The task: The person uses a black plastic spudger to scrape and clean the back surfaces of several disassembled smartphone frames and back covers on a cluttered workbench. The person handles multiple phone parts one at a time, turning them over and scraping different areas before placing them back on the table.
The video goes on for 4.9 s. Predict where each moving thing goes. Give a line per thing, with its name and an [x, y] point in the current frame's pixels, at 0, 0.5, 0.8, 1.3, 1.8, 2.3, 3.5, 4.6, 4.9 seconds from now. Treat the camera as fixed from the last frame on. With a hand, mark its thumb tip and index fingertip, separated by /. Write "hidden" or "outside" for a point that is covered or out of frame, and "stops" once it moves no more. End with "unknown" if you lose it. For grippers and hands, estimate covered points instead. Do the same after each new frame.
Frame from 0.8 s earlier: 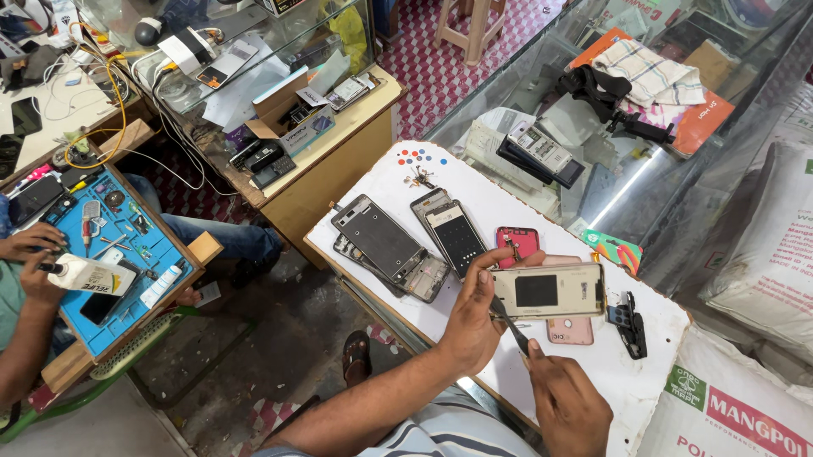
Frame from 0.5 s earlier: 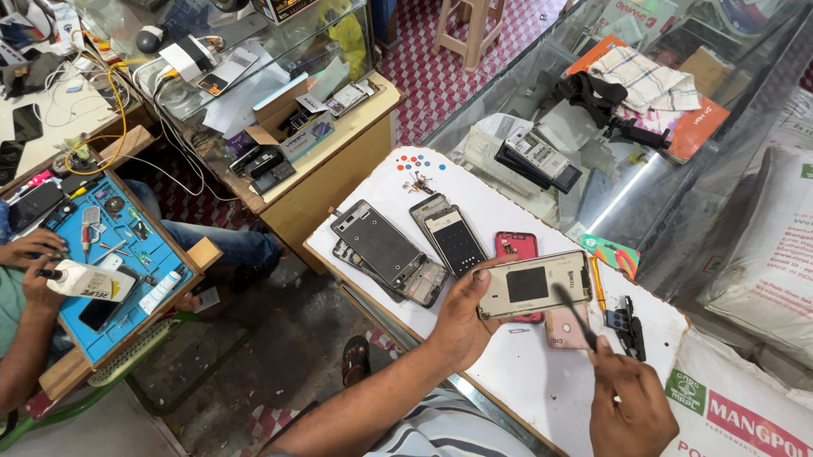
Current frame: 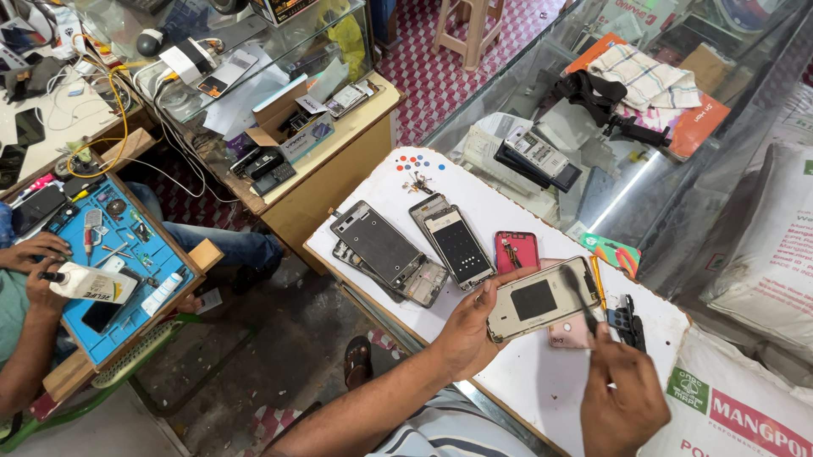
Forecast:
gold phone back cover with black square: [540, 300] [544, 301] [547, 312] [543, 315] [549, 318] [542, 303] [546, 332] [526, 345] [520, 340]
black plastic brush-like spudger: [587, 314] [534, 330] [588, 319] [616, 320] [622, 322] [621, 328] [606, 322] [580, 327] [595, 331]
left hand: [487, 281]/[533, 274] [492, 276]/[542, 273] [494, 286]/[543, 287] [496, 289]/[542, 293] [505, 294]/[546, 294] [500, 289]/[535, 279] [525, 346]/[560, 293] [521, 304]/[556, 289] [514, 294]/[547, 284]
right hand: [586, 344]/[592, 334] [564, 351]/[564, 339] [616, 337]/[618, 332] [637, 347]/[642, 347] [645, 348]/[650, 355] [635, 359]/[644, 357] [629, 351]/[634, 343] [611, 353]/[612, 343] [624, 353]/[628, 346]

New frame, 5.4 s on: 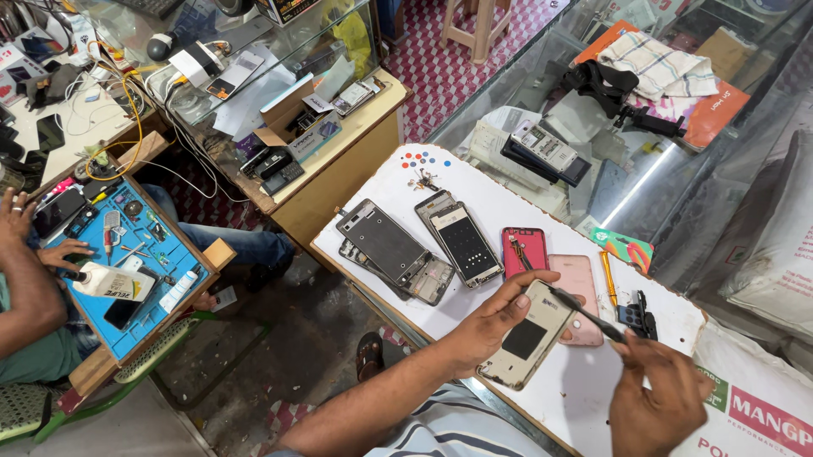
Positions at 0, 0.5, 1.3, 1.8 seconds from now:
black plastic brush-like spudger: [596, 321] [594, 328] [586, 328] [580, 329]
left hand: [525, 296]/[556, 281] [540, 304]/[570, 289] [539, 306]/[568, 289] [539, 311]/[571, 298]
right hand: [621, 345]/[630, 343] [616, 349]/[626, 344] [606, 349]/[619, 338] [600, 348]/[612, 337]

